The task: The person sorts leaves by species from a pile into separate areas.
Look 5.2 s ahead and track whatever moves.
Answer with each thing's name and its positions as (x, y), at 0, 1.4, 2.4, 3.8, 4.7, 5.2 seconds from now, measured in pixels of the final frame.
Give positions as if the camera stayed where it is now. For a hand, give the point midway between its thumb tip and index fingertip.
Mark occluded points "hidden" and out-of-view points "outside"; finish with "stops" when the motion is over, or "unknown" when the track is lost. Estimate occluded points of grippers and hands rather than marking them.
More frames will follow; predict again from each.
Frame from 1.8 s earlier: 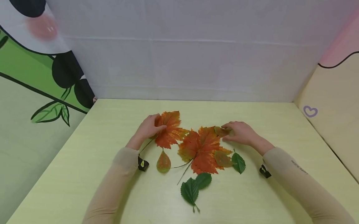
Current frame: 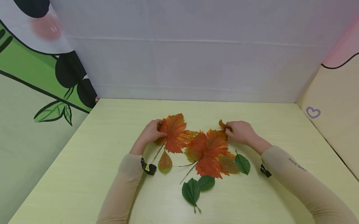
small orange leaf: (222, 125) (254, 111) (270, 113) (269, 113) (273, 114) (273, 114)
right hand: (221, 130) (252, 108) (269, 110) (262, 110) (233, 136) (223, 156)

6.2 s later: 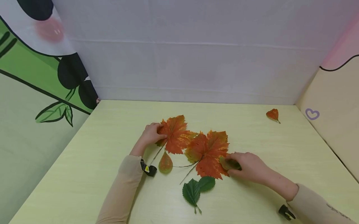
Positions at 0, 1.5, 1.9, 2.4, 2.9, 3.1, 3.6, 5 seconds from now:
small orange leaf: (228, 164) (238, 142) (242, 132) (249, 124) (255, 118) (258, 117) (262, 113) (266, 114)
right hand: (222, 165) (237, 140) (242, 132) (247, 124) (253, 118) (255, 116) (260, 112) (262, 112)

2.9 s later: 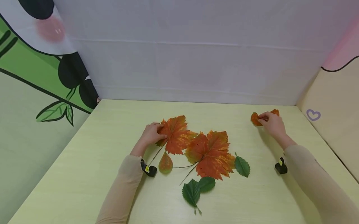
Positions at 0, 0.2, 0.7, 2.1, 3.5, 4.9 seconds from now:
small orange leaf: (256, 119) (259, 118) (263, 113) (266, 115) stops
right hand: (253, 119) (256, 117) (260, 112) (263, 113) (188, 143) (159, 167)

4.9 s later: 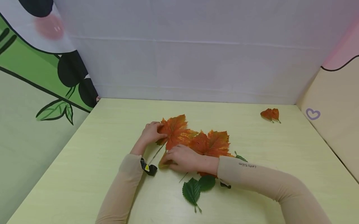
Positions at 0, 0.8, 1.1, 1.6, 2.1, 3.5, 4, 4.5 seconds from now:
small orange-green leaf: (163, 163) (164, 160) (168, 152) (185, 139) (205, 131) (248, 117) (256, 114) (255, 115)
right hand: (159, 166) (162, 158) (166, 151) (185, 139) (203, 130) (243, 112) (252, 108) (253, 109)

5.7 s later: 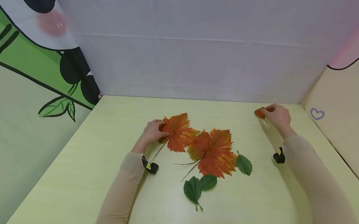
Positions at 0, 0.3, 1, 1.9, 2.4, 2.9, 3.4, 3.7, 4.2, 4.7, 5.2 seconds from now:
green serrated leaf: (244, 164) (244, 164) (244, 164) (245, 167) (249, 161) (263, 147) (272, 139) (280, 135) (290, 130) stops
right hand: (257, 110) (251, 119) (237, 146) (236, 162) (247, 157) (260, 145) (270, 136) (276, 133) (288, 129) (289, 130) (282, 131)

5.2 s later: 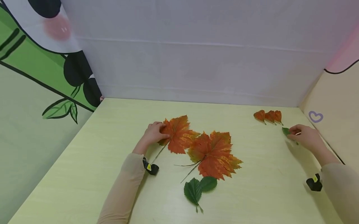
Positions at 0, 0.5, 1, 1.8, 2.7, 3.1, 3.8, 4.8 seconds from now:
green serrated leaf: (193, 191) (193, 191) (193, 191) (193, 191) (195, 188) (199, 182) (223, 158) (256, 137)
right hand: (281, 133) (253, 140) (226, 151) (196, 177) (188, 184) (192, 178) (222, 158) (252, 138)

